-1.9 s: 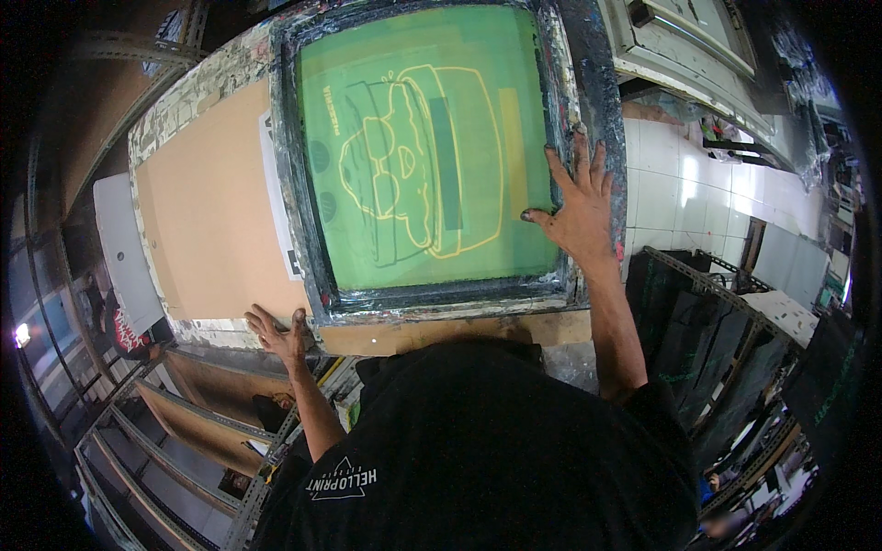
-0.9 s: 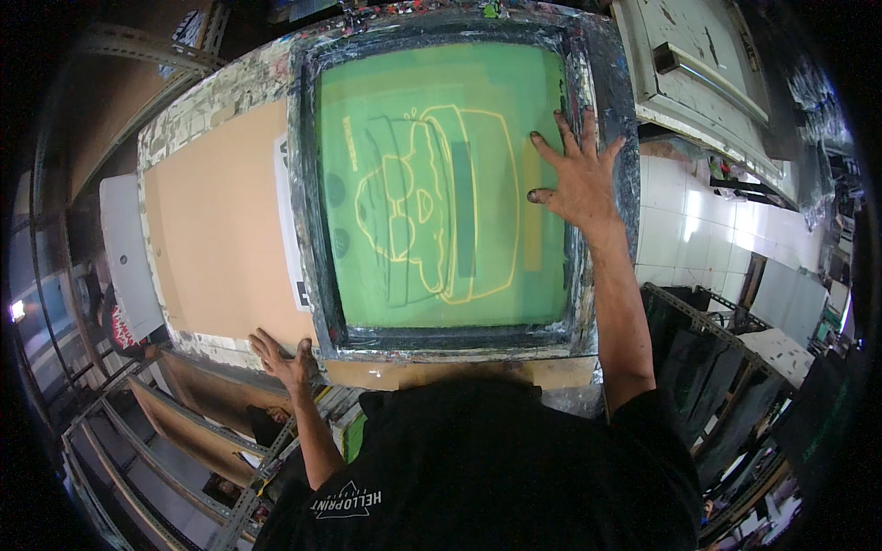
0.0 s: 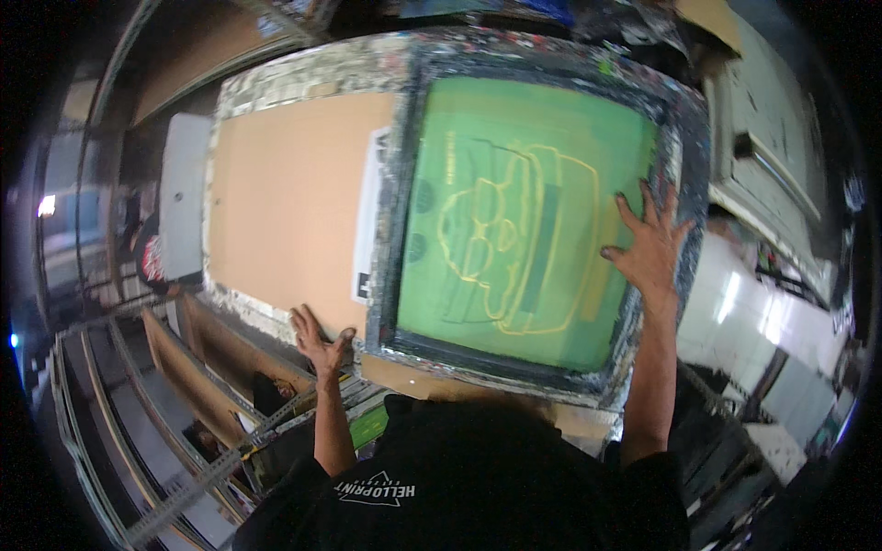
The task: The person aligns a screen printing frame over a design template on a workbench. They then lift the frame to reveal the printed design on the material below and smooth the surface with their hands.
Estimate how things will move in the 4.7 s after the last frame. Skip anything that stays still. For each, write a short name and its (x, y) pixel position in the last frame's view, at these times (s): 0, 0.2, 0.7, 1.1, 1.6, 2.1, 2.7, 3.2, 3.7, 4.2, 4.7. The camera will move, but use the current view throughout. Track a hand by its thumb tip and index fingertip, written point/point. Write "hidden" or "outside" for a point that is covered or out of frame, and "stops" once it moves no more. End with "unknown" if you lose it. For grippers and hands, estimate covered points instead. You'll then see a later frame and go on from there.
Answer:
right hand: (607, 255)/(621, 201) (608, 256)/(622, 201) (611, 256)/(625, 200) (554, 396)/(570, 363) (562, 403)/(560, 381) (578, 356)/(593, 324) (592, 250)/(616, 202) (592, 250)/(618, 203) (597, 301)/(624, 261) (612, 352)/(631, 319) unknown

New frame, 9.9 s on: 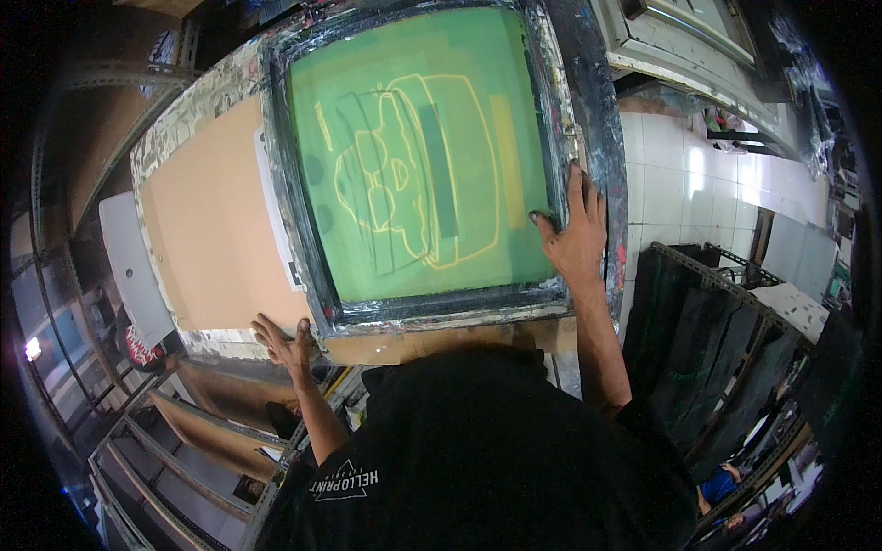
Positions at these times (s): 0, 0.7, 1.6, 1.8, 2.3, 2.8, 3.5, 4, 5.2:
right hand: (544, 216)/(578, 166) (525, 227)/(580, 166) (522, 179)/(508, 94) (523, 180)/(509, 96) (523, 179)/(507, 95) (522, 179)/(508, 96) (522, 178)/(507, 94) (522, 178)/(507, 92) (562, 232)/(584, 195)

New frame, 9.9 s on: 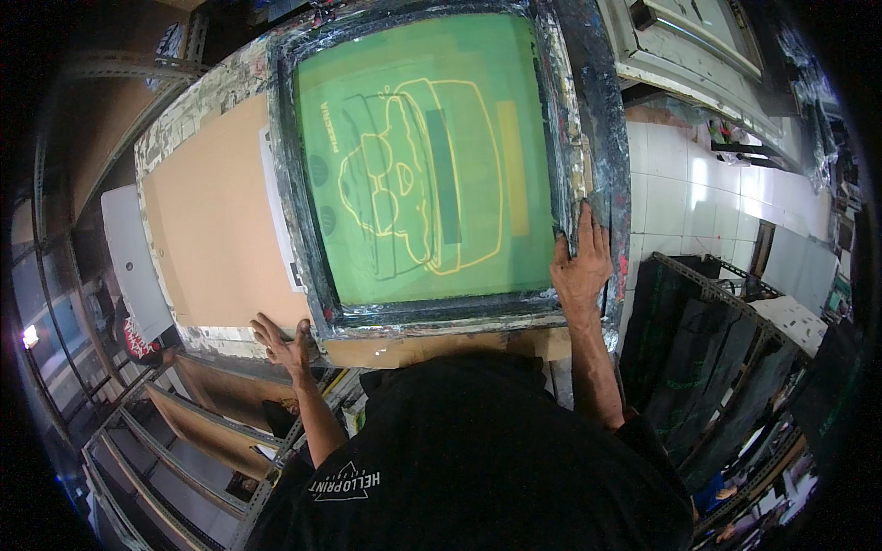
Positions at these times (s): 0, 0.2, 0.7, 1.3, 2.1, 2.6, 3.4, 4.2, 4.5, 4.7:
right hand: (564, 238)/(587, 202) (563, 237)/(587, 201) (565, 238)/(588, 202) (522, 149)/(508, 103) (517, 150)/(515, 110) (529, 214)/(548, 154) (522, 262)/(546, 201) (522, 264)/(539, 211) stops

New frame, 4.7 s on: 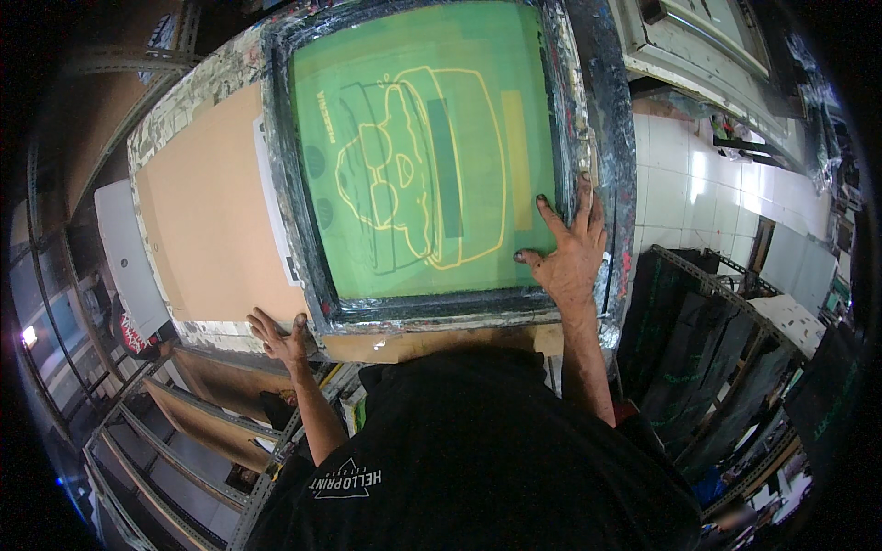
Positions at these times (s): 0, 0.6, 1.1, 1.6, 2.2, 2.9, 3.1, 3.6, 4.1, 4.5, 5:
green mesh screen printing frame: (422, 150) (424, 151) (425, 153) (425, 153) (425, 153) (422, 159) (426, 154) (422, 152) (428, 148) (416, 160) (408, 170)
right hand: (524, 258)/(543, 204) (520, 167)/(524, 110) (515, 161)/(515, 103) (530, 190)/(543, 123) (531, 239)/(546, 181) (537, 235)/(556, 179) (541, 234)/(560, 175) (536, 226)/(560, 170) (537, 225)/(563, 169) (513, 294)/(534, 243) (523, 332)/(519, 307)

